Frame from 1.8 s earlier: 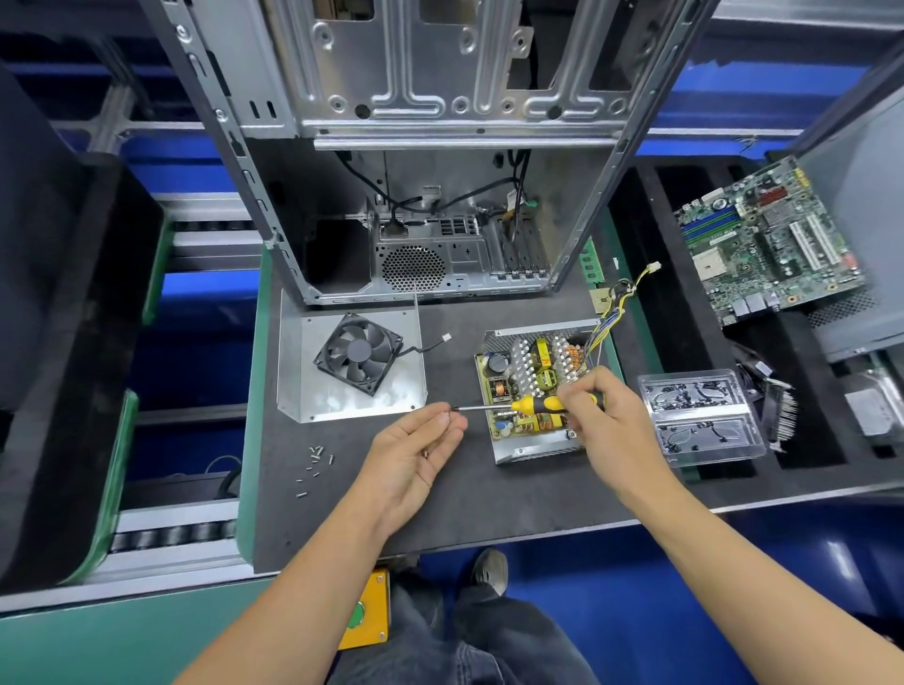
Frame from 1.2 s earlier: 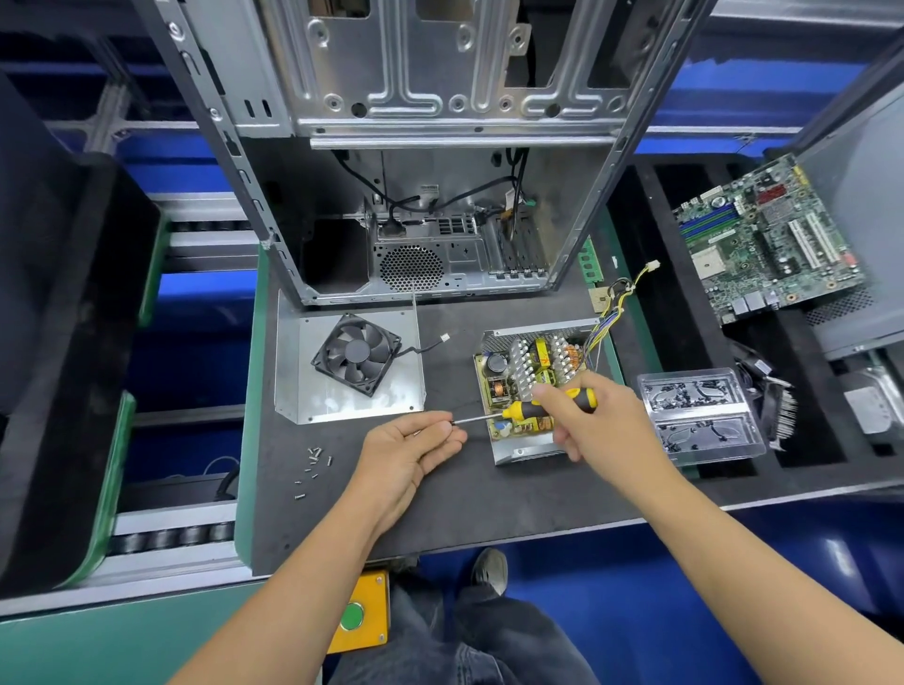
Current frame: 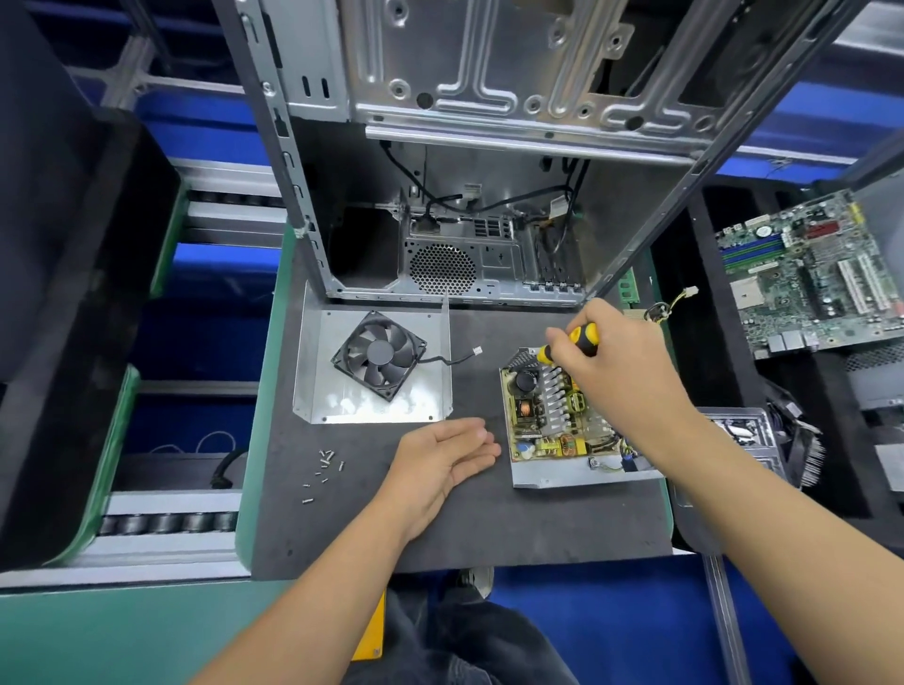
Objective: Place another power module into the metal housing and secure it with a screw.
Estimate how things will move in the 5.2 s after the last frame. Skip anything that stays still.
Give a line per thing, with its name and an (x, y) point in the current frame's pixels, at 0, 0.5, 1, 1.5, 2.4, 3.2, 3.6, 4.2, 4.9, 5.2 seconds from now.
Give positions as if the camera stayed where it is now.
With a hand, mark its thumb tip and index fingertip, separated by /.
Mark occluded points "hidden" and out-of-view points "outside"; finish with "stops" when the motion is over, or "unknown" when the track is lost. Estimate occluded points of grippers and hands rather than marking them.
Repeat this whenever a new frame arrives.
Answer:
yellow and black screwdriver: (562, 347) (556, 350) (544, 343) (511, 359) (523, 357) hidden hidden (538, 363) (550, 361) (634, 401)
left hand: (482, 434)/(483, 427) (487, 436)/(485, 427) (485, 437)/(484, 427) (467, 447)/(480, 424) (475, 440)/(488, 437) (477, 440)/(485, 436) (483, 449)/(484, 440) (477, 445)/(483, 436) (478, 439)/(485, 438) (505, 420)/(514, 418)
right hand: (550, 328)/(572, 344) (539, 334)/(566, 345) (522, 335)/(551, 337) (508, 342)/(513, 328) (538, 349)/(533, 333) (535, 332)/(533, 328) (513, 338)/(534, 326) (556, 353)/(544, 350) (552, 326)/(572, 331) (665, 388)/(675, 421)

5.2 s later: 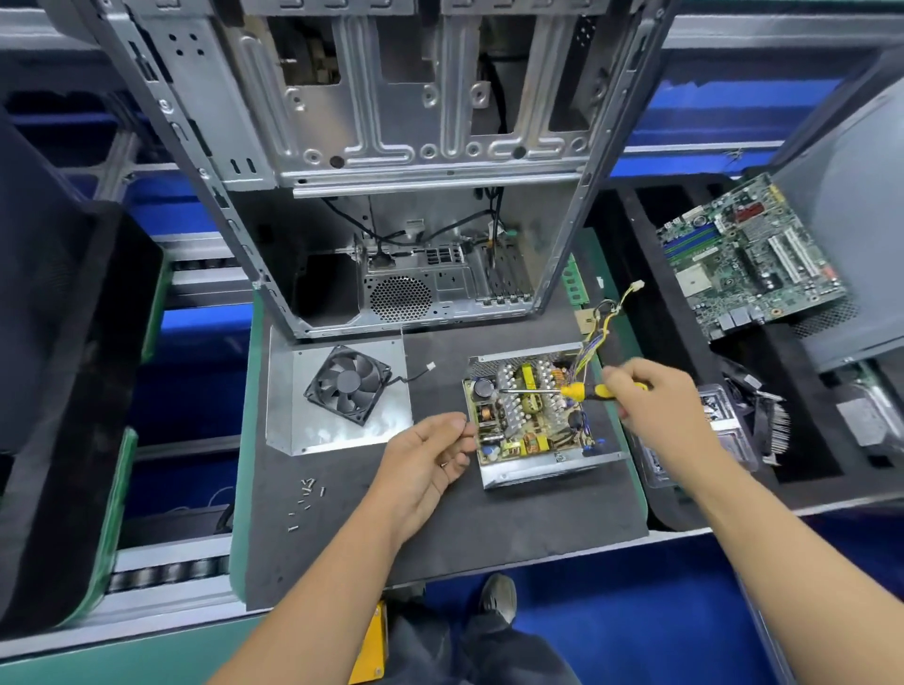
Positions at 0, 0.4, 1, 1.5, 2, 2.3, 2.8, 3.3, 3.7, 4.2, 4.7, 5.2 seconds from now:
yellow and black screwdriver: (579, 391) (568, 414) (562, 416) (560, 419) (556, 417) (577, 391) (619, 376) (650, 374) (670, 399) (657, 402) (648, 395) (641, 401)
left hand: (462, 425)/(471, 422) (483, 422)/(492, 409) (481, 422)/(488, 410) (479, 424)/(487, 415) (475, 424)/(482, 418) (500, 427)/(505, 421) (534, 413)/(537, 393) (563, 395)/(552, 385) (471, 445)/(445, 492) (467, 449)/(449, 489) (460, 448)/(448, 486) (459, 444)/(449, 477)
right hand: (603, 375)/(618, 404) (594, 395)/(612, 427) (587, 394)/(605, 427) (582, 399)/(601, 427) (567, 403)/(574, 410) (592, 372)/(594, 376) (635, 351)/(639, 367) (675, 347)/(677, 366) (671, 384)/(688, 390) (650, 393)/(665, 396) (619, 408)/(642, 392) (609, 393)/(630, 392)

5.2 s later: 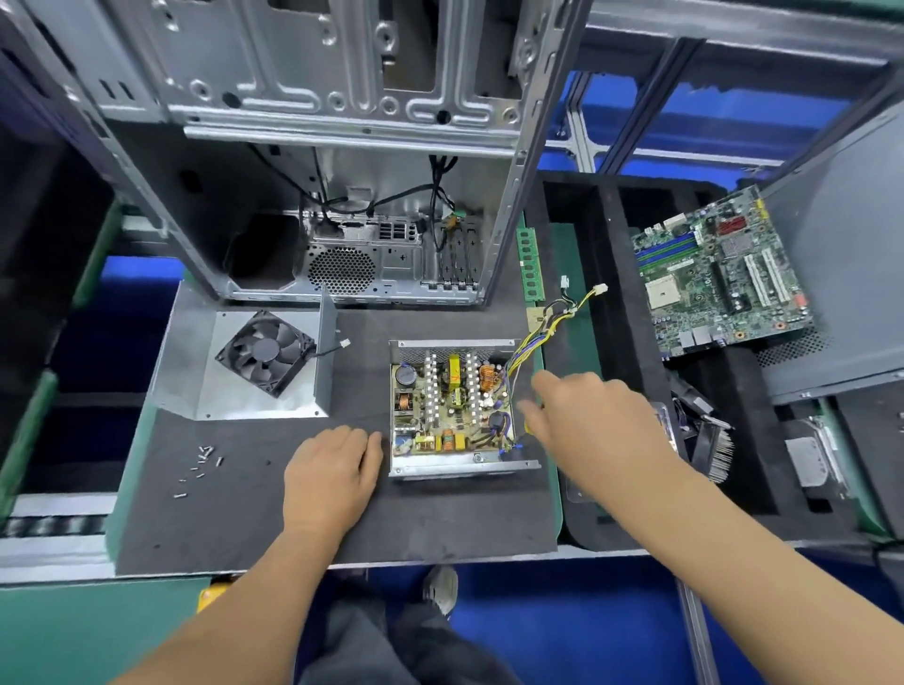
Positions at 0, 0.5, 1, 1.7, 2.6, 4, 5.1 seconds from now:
yellow and black screwdriver: (556, 410) (549, 415) (541, 420) (533, 410) (533, 428) (540, 384) (490, 395)
left hand: (372, 431)/(357, 464) (370, 431)/(355, 463) (369, 430)/(355, 461) (369, 430)/(354, 461) (368, 428)/(353, 462) (393, 401)/(402, 362) (382, 391)/(385, 377)
right hand: (523, 397)/(546, 399) (534, 420)/(517, 406) (519, 417)/(538, 399) (519, 413)/(526, 398) (541, 425)/(533, 408) (563, 362)/(566, 395) (513, 372)/(514, 402)

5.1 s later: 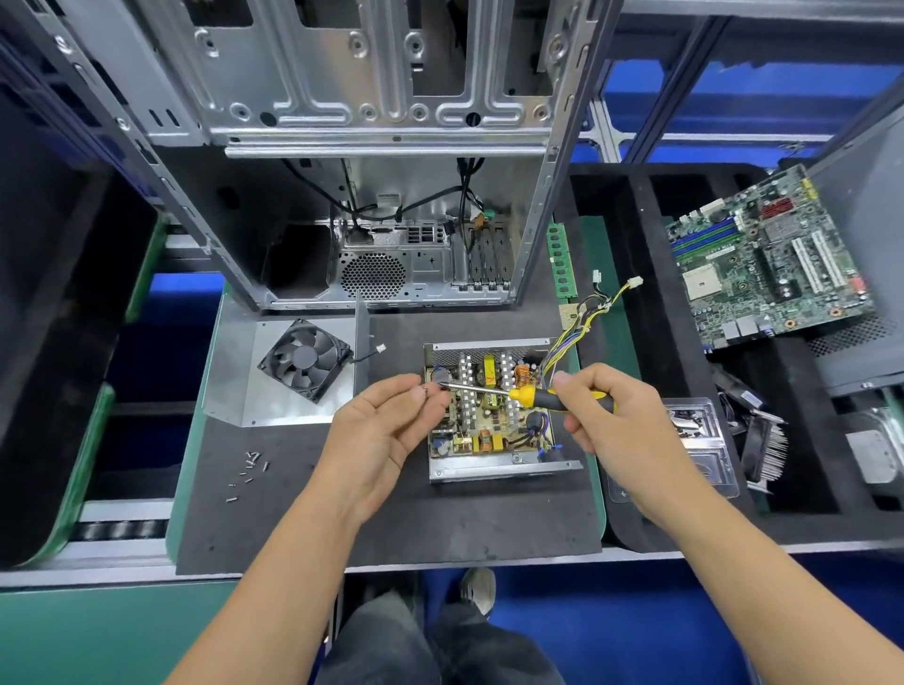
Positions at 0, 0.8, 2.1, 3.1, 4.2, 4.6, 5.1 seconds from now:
yellow and black screwdriver: (530, 397) (513, 408) (630, 387) (685, 369) (617, 349) (605, 347) (586, 348)
power supply board in open metal housing: (493, 410) (493, 410) (493, 410) (483, 415) (477, 421) (479, 420) (483, 416)
left hand: (420, 395)/(422, 382) (413, 407)/(424, 399) (481, 349)/(495, 365) (559, 328)/(545, 314) (541, 325)/(537, 327) (541, 324)/(535, 327) (527, 325)/(524, 331)
right hand: (552, 373)/(555, 404) (531, 375)/(549, 419) (646, 369)/(651, 378) (701, 358)/(703, 365) (604, 345)/(619, 343) (586, 346)/(606, 334) (570, 319)/(571, 318)

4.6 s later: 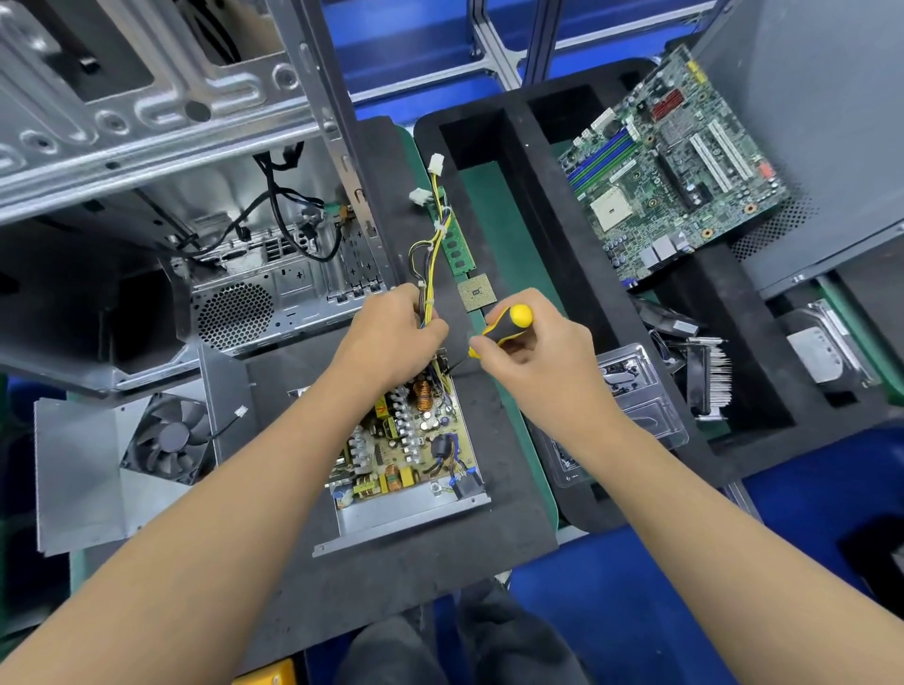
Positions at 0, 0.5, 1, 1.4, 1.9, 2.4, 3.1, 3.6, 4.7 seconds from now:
yellow and black screwdriver: (494, 336) (474, 343) (453, 349) (454, 351) (456, 352) (442, 358) (452, 359) (303, 453) (443, 516)
power supply board in open metal housing: (397, 443) (400, 437) (396, 434) (396, 434) (396, 434) (391, 431) (391, 394) (336, 441) (336, 441)
left hand: (433, 318)/(427, 323) (416, 325)/(416, 332) (316, 366)/(329, 358) (289, 523)/(296, 522) (294, 517)/(298, 520) (292, 515)/(295, 523) (285, 518)/(292, 520) (91, 620)/(99, 609) (204, 594)/(184, 611)
right hand: (474, 340)/(492, 321) (443, 317)/(446, 314) (461, 349)/(447, 323) (452, 345)/(462, 331) (454, 355)/(480, 339) (446, 337)/(458, 339) (441, 361)/(458, 330) (273, 486)/(357, 491) (409, 527)/(431, 547)

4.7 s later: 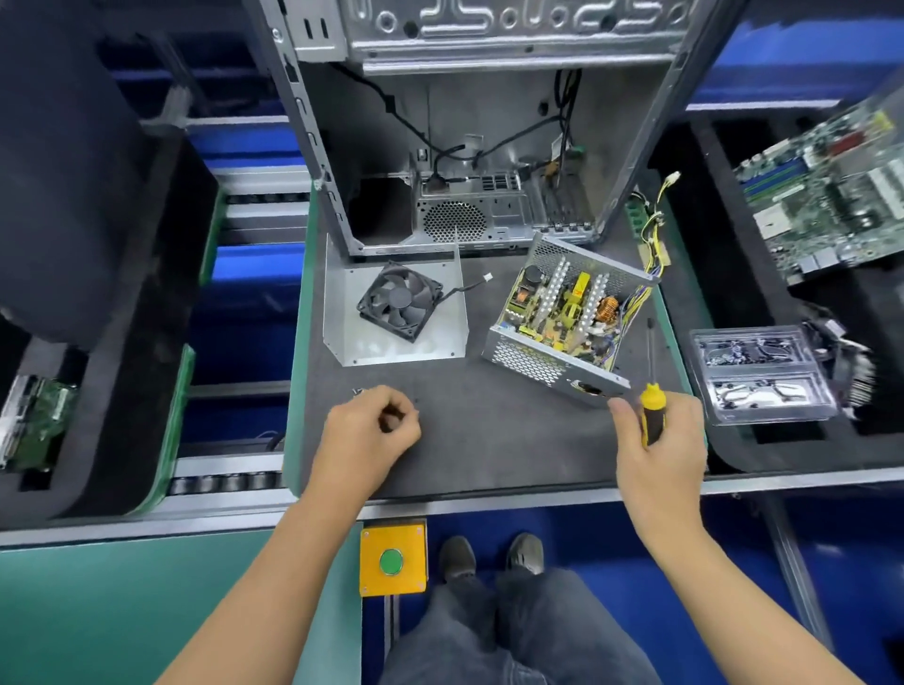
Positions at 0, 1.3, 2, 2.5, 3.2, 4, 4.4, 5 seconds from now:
yellow and black screwdriver: (653, 393) (651, 374) (665, 374) (698, 342) (731, 241) (725, 243) (731, 238) (741, 240)
power supply board in open metal housing: (571, 316) (584, 319) (584, 316) (603, 311) (606, 274) (603, 265) (608, 272) (596, 280)
left hand: (412, 423)/(410, 422) (568, 369)/(588, 346) (573, 368)/(597, 347) (604, 344)/(625, 309) (653, 301)/(642, 220) (650, 273)/(640, 238) (667, 302)/(655, 234) (633, 256)/(629, 268)
right hand: (614, 400)/(635, 417) (601, 394)/(625, 393) (611, 393)/(637, 395) (644, 359)/(677, 369) (671, 273)/(708, 287) (666, 266)/(710, 276) (665, 259)/(693, 255) (670, 277)/(715, 277)

